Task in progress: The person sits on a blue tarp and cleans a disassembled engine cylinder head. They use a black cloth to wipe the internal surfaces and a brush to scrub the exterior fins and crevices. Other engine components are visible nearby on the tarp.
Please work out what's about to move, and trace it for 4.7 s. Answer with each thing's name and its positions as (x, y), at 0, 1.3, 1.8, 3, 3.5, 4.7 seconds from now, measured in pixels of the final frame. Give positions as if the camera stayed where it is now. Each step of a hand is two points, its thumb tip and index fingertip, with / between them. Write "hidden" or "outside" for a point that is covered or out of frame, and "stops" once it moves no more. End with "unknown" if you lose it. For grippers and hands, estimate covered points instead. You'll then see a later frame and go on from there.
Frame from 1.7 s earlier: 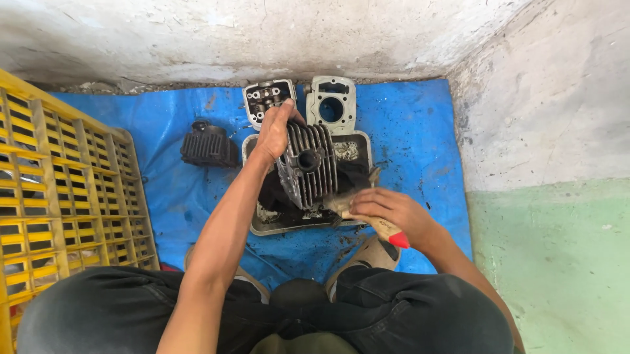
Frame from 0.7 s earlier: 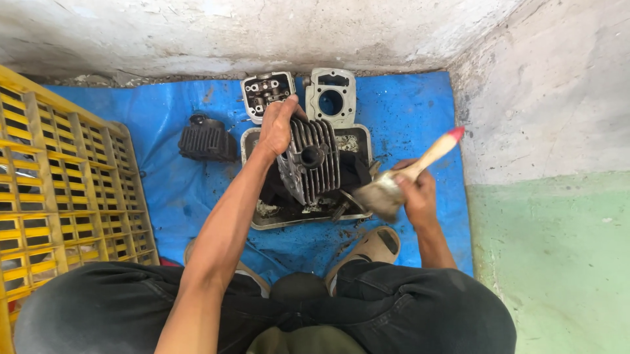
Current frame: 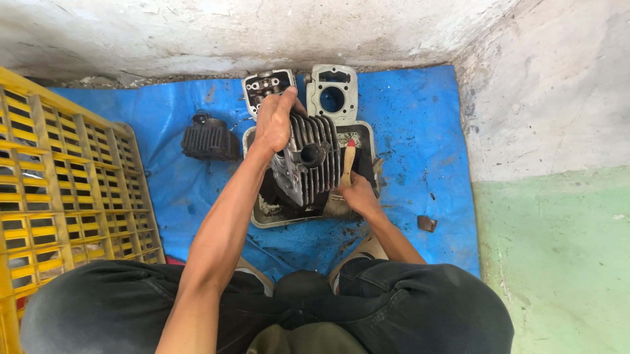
finned metal cylinder head: (307, 160) (305, 170) (306, 171) (292, 168) (291, 170) (295, 167)
wooden paintbrush with red tip: (345, 181) (367, 115) stops
black cloth: (358, 165) (358, 165) (349, 152) (341, 158) (330, 170) (357, 169)
left hand: (292, 89)/(302, 116) (313, 107)/(308, 126) (314, 105)/(308, 125) (316, 116)/(303, 129) (314, 116)/(301, 129) (307, 110)/(300, 125)
right hand: (337, 186)/(340, 176) (358, 122)/(368, 111) (350, 158)/(355, 145) (331, 188)/(320, 161) (329, 185)/(317, 168) (360, 162)/(369, 148)

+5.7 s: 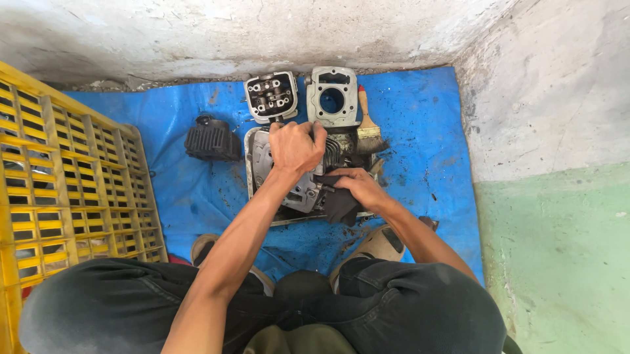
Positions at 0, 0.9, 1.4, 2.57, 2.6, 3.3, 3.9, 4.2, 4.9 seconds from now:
finned metal cylinder head: (299, 175) (299, 175) (299, 172) (301, 173) (301, 173) (299, 174) (300, 161) (299, 141) (294, 150)
black cloth: (340, 197) (333, 192) (359, 179) (340, 176) (336, 174) (334, 177) (331, 159) (323, 135) (318, 145)
left hand: (319, 123)/(311, 138) (318, 123)/(309, 141) (302, 111)/(299, 128) (304, 113)/(302, 133) (304, 113)/(302, 133) (306, 118)/(305, 137) (282, 105)/(287, 126) (248, 117)/(273, 129) (291, 149)/(266, 133)
right hand: (336, 183)/(324, 181) (332, 192)/(321, 180) (384, 178)/(376, 176) (345, 178)/(346, 162) (341, 181)/(345, 164) (324, 178)/(337, 173) (322, 176)/(323, 164) (331, 158)/(319, 150) (326, 169)/(318, 162)

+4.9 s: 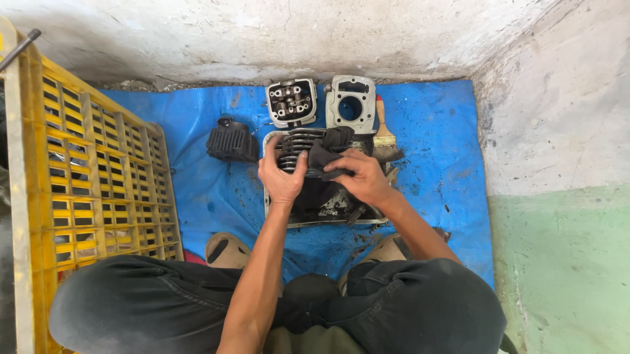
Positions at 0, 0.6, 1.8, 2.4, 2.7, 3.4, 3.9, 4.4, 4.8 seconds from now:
black cloth: (331, 150) (375, 151) (308, 181) (305, 177) (327, 183) (328, 167) (328, 167) (327, 169) (344, 162)
left hand: (304, 153)/(281, 137) (303, 155)/(286, 138) (298, 171)/(279, 150) stops
right hand: (337, 175)/(330, 168) (391, 136)/(387, 131) (306, 196)/(318, 156) (300, 182)/(300, 178) (329, 186)/(325, 189) (348, 181)/(313, 158) (345, 178)/(310, 159) (331, 187)/(317, 166) (346, 167)/(331, 149)

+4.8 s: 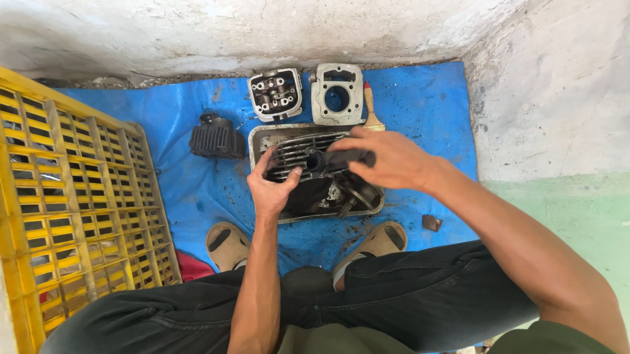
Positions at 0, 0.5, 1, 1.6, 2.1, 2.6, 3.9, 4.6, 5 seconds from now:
black cloth: (348, 159) (327, 154) (334, 163) (331, 159) (325, 166) (325, 162) (323, 166) (336, 171) (376, 149)
left hand: (299, 169)/(278, 146) (300, 169)/(278, 146) (308, 173)/(285, 146) (302, 171)/(279, 144) (300, 190)/(296, 134) stops
right hand: (350, 164)/(333, 146) (339, 171)/(324, 160) (346, 173)/(323, 161) (342, 171)/(319, 161) (338, 174)/(319, 161) (342, 180)/(316, 164) (339, 182)/(315, 161) (348, 187)/(324, 173) (378, 157)/(379, 156)

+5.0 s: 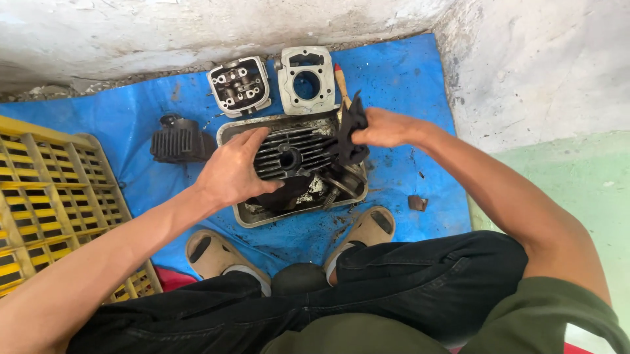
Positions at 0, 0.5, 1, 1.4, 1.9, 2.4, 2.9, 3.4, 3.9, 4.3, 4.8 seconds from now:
finned metal cylinder head: (290, 157) (289, 155) (286, 150) (283, 151) (279, 151) stops
wooden paintbrush with red tip: (345, 98) (345, 103) (353, 89) (351, 129) (298, 168) (311, 152) (302, 177) (301, 189) (292, 175) (288, 158) (303, 120)
black cloth: (350, 133) (340, 147) (340, 147) hidden hidden hidden hidden hidden hidden hidden hidden
right hand: (354, 140)/(355, 140) (361, 123)/(352, 109) (359, 111)/(368, 96) (331, 146)/(322, 129) (309, 171)/(288, 158) (327, 166)/(289, 157) (316, 174)/(291, 162) (317, 176)/(296, 173) (316, 168)/(291, 170) (294, 165)/(287, 148) (292, 147)/(281, 126)

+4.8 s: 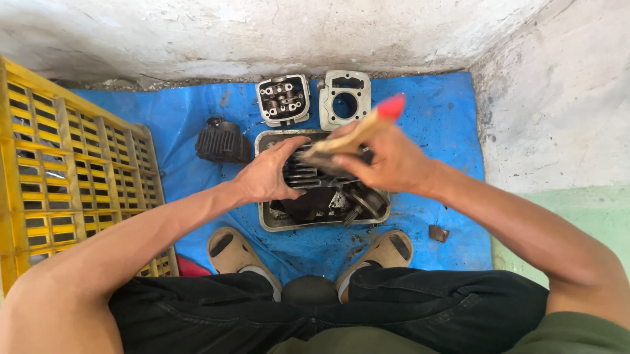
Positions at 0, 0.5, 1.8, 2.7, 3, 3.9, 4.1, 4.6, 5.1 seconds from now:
wooden paintbrush with red tip: (349, 138) (318, 156) (327, 149) (317, 174) (305, 179) (336, 111) (323, 135) (362, 119) (398, 123)
right hand: (338, 160)/(331, 139) (326, 176)/(318, 161) (330, 165)/(338, 145) (326, 190)/(322, 178) (318, 193)/(313, 178) (335, 151)/(348, 135) (329, 142)/(324, 127) (363, 138)/(368, 130) (384, 144)/(376, 131)

